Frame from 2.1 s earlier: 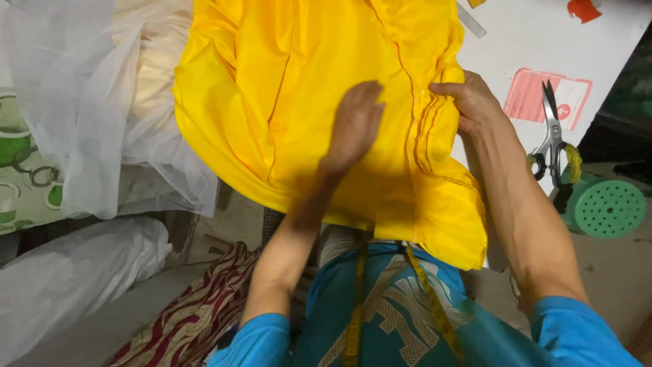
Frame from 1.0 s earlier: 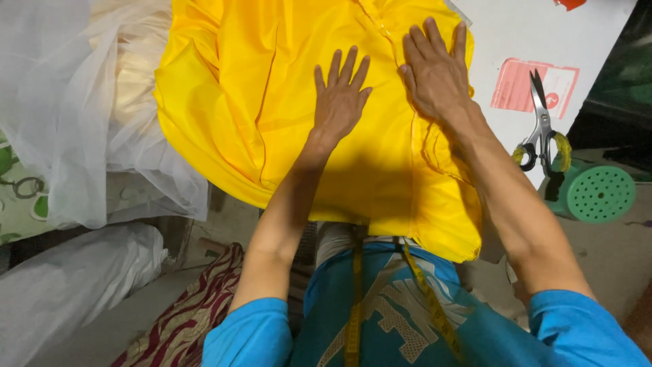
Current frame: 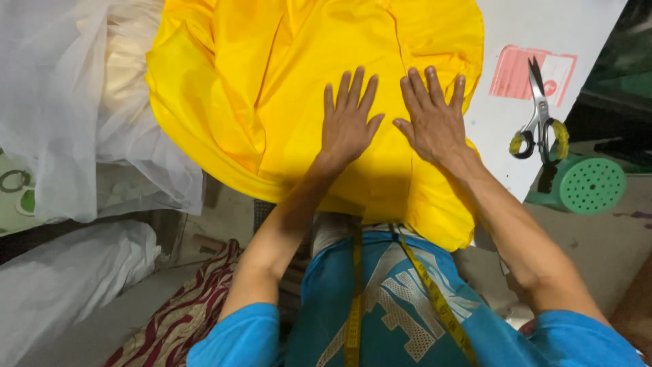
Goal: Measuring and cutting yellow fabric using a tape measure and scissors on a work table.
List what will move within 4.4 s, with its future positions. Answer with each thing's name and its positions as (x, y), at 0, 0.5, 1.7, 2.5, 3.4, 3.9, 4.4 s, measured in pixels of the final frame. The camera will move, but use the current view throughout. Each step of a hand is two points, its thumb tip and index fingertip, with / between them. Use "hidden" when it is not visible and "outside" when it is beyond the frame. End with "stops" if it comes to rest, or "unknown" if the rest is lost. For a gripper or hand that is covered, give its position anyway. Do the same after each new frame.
yellow tape measure: (420, 270) (420, 270) (440, 266) (404, 249) (396, 233) (395, 235) (392, 230)
left hand: (382, 115)/(375, 77) (379, 139)/(377, 105) (377, 252)/(384, 249) (343, 162)/(357, 162) (379, 116)/(371, 119) (380, 112)/(373, 118) (377, 112)/(367, 120)
right hand: (394, 121)/(403, 78) (388, 186)/(396, 143) (426, 268)/(414, 229) (506, 85)/(505, 86) unknown

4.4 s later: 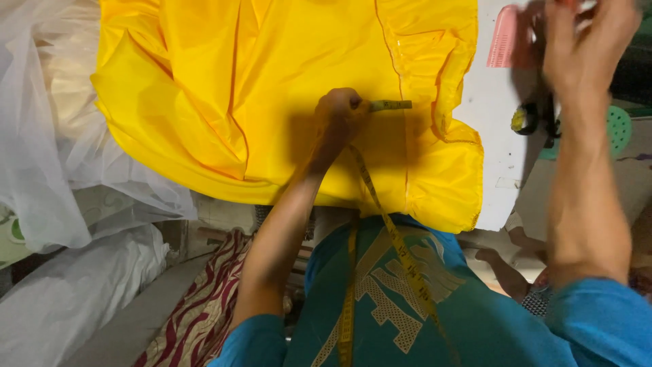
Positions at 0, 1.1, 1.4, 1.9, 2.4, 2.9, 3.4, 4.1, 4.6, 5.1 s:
yellow fabric garment: (290, 102) (290, 102) (290, 102) (290, 102) (290, 102) (288, 91) (290, 83) (290, 76) stops
yellow tape measure: (391, 226) (369, 227) (370, 226) (367, 222) (359, 225) (355, 234) (359, 218) (375, 210) (380, 203) (378, 202)
orange tailor's chalk: (568, 4) (383, 126) (368, 104) (365, 100) (386, 50) (390, 28) (414, 20) (425, 15) (438, 9) (436, 8)
left hand: (363, 106)/(353, 116) (351, 103)/(342, 107) (353, 104)/(340, 108) (346, 102)/(340, 107) (346, 116)/(337, 117) (352, 125)/(346, 130) (326, 73)/(331, 46) (365, 78)/(365, 82) (356, 63)/(346, 70) (348, 64)/(339, 69)
right hand: (553, 11)/(556, 21) (386, 129)/(391, 126) (372, 104)/(372, 110) (356, 96)/(364, 105) (383, 49)/(386, 59) (395, 27)/(391, 21) (418, 19)/outside (434, 9)/(423, 8) (442, 8)/(435, 12) (442, 5)/(430, 9)

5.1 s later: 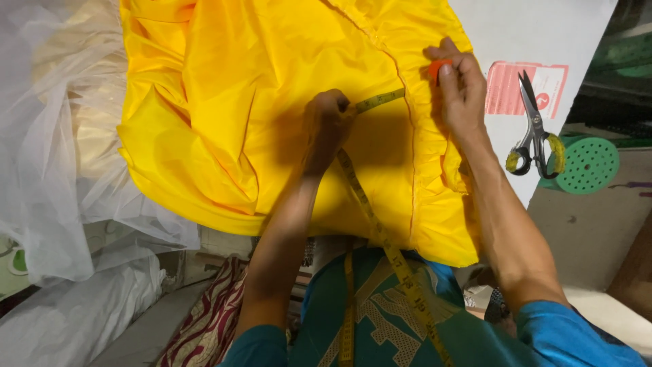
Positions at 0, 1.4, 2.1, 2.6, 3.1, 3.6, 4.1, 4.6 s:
yellow tape measure: (384, 240) (380, 230) (383, 226) (372, 253) (387, 284) stops
orange tailor's chalk: (438, 70) hidden hidden hidden (503, 28) stops
left hand: (355, 109)/(346, 114) (349, 101)/(345, 105) (345, 98)/(339, 103) (365, 134)/(363, 140) (356, 112)/(353, 100) (333, 125)/(318, 91) stops
right hand: (444, 68)/(433, 69) (397, 111)/(408, 120) (358, 90)/(368, 102) (393, 49)/(394, 57) (423, 86)/(417, 77) outside (377, 17)/(394, 14) (393, 29)/(396, 32)

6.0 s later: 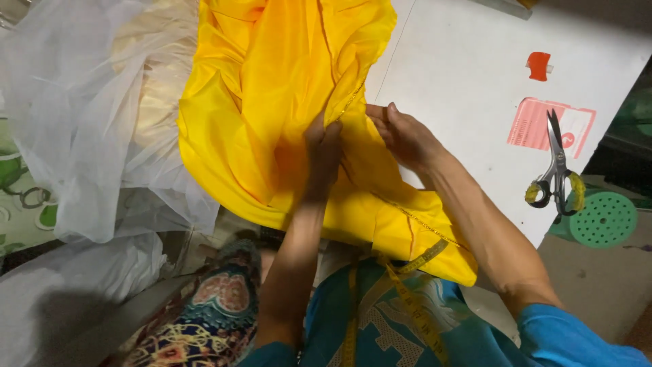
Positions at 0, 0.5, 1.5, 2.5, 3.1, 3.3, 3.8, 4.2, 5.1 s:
yellow fabric garment: (295, 133) (329, 127) (315, 130) (330, 128) (334, 133) (335, 142) (330, 155) stops
scissors with yellow-wrapped handles: (558, 163) (558, 163) (558, 163) (558, 163) (558, 163) (558, 163) (559, 183) (557, 187) (380, 241)
left hand: (340, 120)/(339, 101) (376, 113)/(381, 100) (375, 129)/(376, 107) (361, 105)/(353, 71) (364, 72)/(352, 36) (365, 123)/(352, 91) (359, 157)/(347, 126) (364, 195)/(355, 161) (362, 192)/(354, 160)
right hand: (389, 103)/(359, 106) (506, 59)/(476, 62) (419, 78)/(396, 70) (469, 58)/(475, 46) (413, 81)/(427, 35) (493, 118)/(509, 99) (562, 207)/(570, 198) (548, 211)/(583, 195) (385, 248)/(384, 237)

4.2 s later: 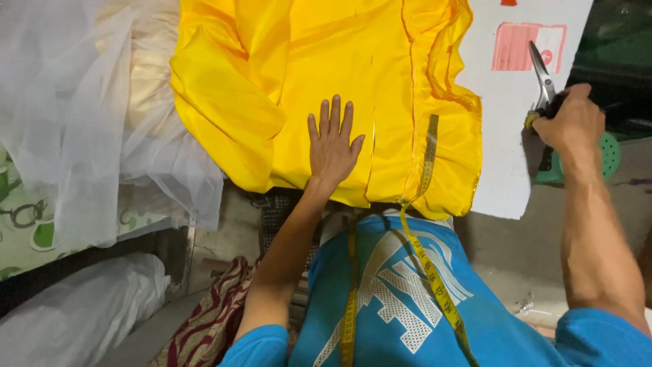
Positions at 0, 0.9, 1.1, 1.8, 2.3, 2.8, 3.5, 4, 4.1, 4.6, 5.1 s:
yellow fabric garment: (328, 104) (328, 104) (328, 104) (328, 104) (328, 104) (328, 104) (321, 88) (318, 86) (318, 75) stops
scissors with yellow-wrapped handles: (546, 90) (388, 162) (373, 160) (364, 136) (362, 113) (359, 90) (364, 86) (371, 120) (369, 115) (360, 95) (358, 83)
left hand: (364, 134)/(350, 100) (361, 133)/(349, 101) (360, 133)/(348, 101) (361, 132)/(347, 100) (360, 132)/(347, 99) (361, 131)/(346, 99) (361, 144)/(348, 112) (363, 133)/(349, 107) (360, 110)/(348, 82) (356, 109)/(341, 79) (356, 109)/(341, 79)
right hand: (541, 122)/(571, 98) (395, 177)/(390, 172) (386, 171)/(380, 170) (364, 150)/(367, 144) (367, 126)/(369, 124) (366, 107)/(370, 109) (384, 107)/(384, 109) (385, 144)/(381, 140) (381, 141)/(378, 137) (374, 121)/(373, 120) (370, 113)/(368, 108)

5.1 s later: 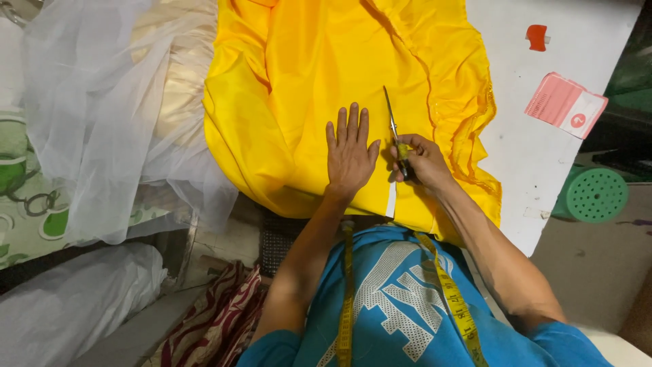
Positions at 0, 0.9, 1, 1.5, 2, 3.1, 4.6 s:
yellow fabric garment: (348, 117) (348, 117) (348, 117) (365, 108) (368, 100) (356, 61) (341, 55)
scissors with yellow-wrapped handles: (394, 133) (551, 114) (581, 135) (581, 135) hidden hidden hidden
left hand: (379, 140)/(367, 110) (381, 143)/(364, 110) (380, 142)/(365, 110) (386, 218)/(381, 186) (381, 92)/(373, 62) (277, 9)/(261, 9) (301, 42)/(293, 20)
right hand: (392, 147)/(391, 140) (523, 103)/(535, 109) (493, 85)/(505, 89) (488, 198)/(501, 198) outside (459, 13)/(469, 21) outside

